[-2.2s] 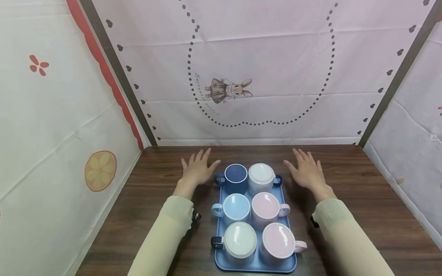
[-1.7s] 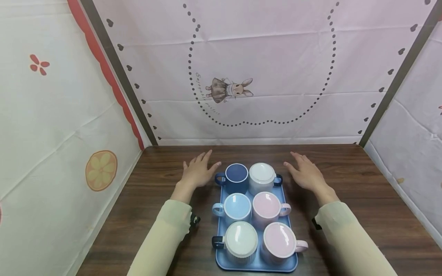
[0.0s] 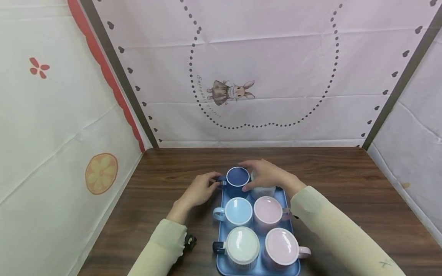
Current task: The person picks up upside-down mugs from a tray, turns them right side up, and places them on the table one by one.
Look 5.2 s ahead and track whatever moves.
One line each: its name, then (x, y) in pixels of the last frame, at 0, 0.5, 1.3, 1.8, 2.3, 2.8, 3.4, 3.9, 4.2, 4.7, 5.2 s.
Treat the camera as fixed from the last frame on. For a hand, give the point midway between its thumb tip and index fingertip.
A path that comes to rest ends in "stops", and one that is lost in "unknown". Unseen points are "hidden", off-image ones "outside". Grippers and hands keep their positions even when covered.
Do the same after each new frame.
dark blue mug: (237, 181) (237, 181) (238, 180) (239, 174) (239, 168) (240, 162) (247, 158) (258, 158) (263, 160) (269, 161) (276, 161)
left hand: (213, 180) (213, 180) (212, 176) (211, 168) (210, 161) (210, 156) (216, 154) (226, 152) (231, 153) (236, 152) (242, 153)
right hand: (233, 176) (232, 177) (233, 175) (233, 166) (234, 159) (234, 152) (244, 148) (255, 147) (260, 150) (260, 159) (265, 161)

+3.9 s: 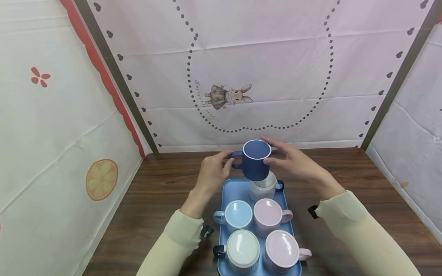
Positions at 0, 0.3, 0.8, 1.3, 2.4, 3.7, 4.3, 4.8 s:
dark blue mug: (256, 160) (261, 162) (267, 163) (274, 163) (282, 163) (281, 168) (279, 164) (273, 157)
left hand: (225, 155) (229, 155) (234, 155) (240, 155) (244, 161) (252, 177) (250, 169) (243, 162)
right hand: (253, 149) (258, 152) (258, 161) (263, 163) (272, 157) (272, 159) (273, 156) (276, 153)

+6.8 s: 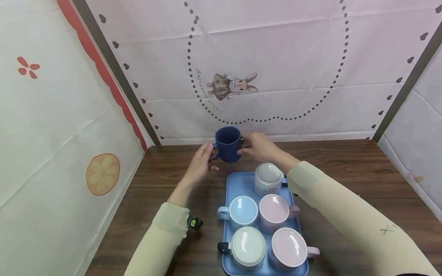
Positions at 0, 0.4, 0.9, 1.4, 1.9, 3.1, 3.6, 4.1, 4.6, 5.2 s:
dark blue mug: (229, 144) (220, 146) (216, 149) (214, 151) (212, 152) (208, 153) (207, 153) (205, 152) stops
left hand: (204, 149) (195, 150) (192, 152) (190, 153) (189, 155) (186, 158) stops
right hand: (228, 146) (219, 148) (215, 150) (216, 151) (214, 151) (211, 152) (209, 151) (209, 152) (207, 151) (213, 151)

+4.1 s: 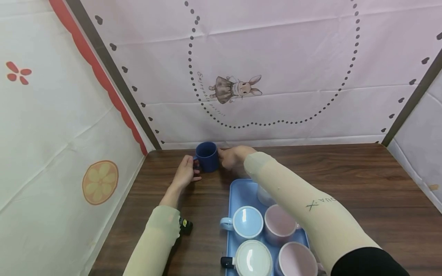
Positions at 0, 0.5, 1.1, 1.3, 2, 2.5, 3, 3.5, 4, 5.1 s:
white ribbed mug with black handle: (264, 196) (264, 196) (264, 196) (264, 196) (264, 196) (264, 196) (264, 196) (281, 191) (277, 185) (289, 197)
left hand: (186, 158) (186, 162) (186, 161) (202, 163) (248, 180) (253, 183) (257, 184) (258, 184) (258, 179) (258, 165)
right hand: (211, 157) (209, 156) (215, 157) (223, 159) (274, 172) (285, 182) (281, 187) (279, 186) (278, 183) (280, 170)

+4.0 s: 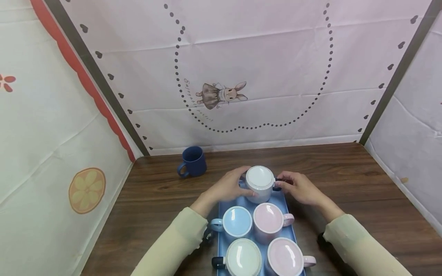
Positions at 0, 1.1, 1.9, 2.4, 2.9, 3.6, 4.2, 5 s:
white ribbed mug with black handle: (260, 183) (264, 187) (255, 180) (247, 181) (247, 182) (248, 183) (247, 175) (241, 170)
left hand: (247, 181) (246, 167) (233, 164) (228, 168) (227, 170) (226, 168) (225, 174) (226, 172)
right hand: (266, 183) (267, 171) (255, 165) (255, 174) (252, 183) (249, 181) (252, 173) (244, 171)

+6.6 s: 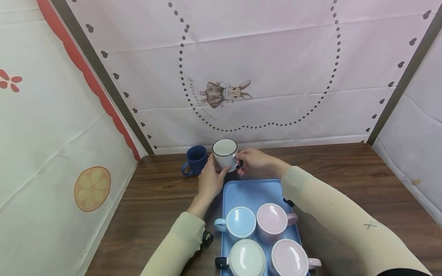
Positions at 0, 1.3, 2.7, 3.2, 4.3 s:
left hand: (214, 158) (210, 166) (209, 179) (213, 190) (214, 219)
right hand: (228, 160) (222, 165) (221, 170) (230, 175) (230, 221)

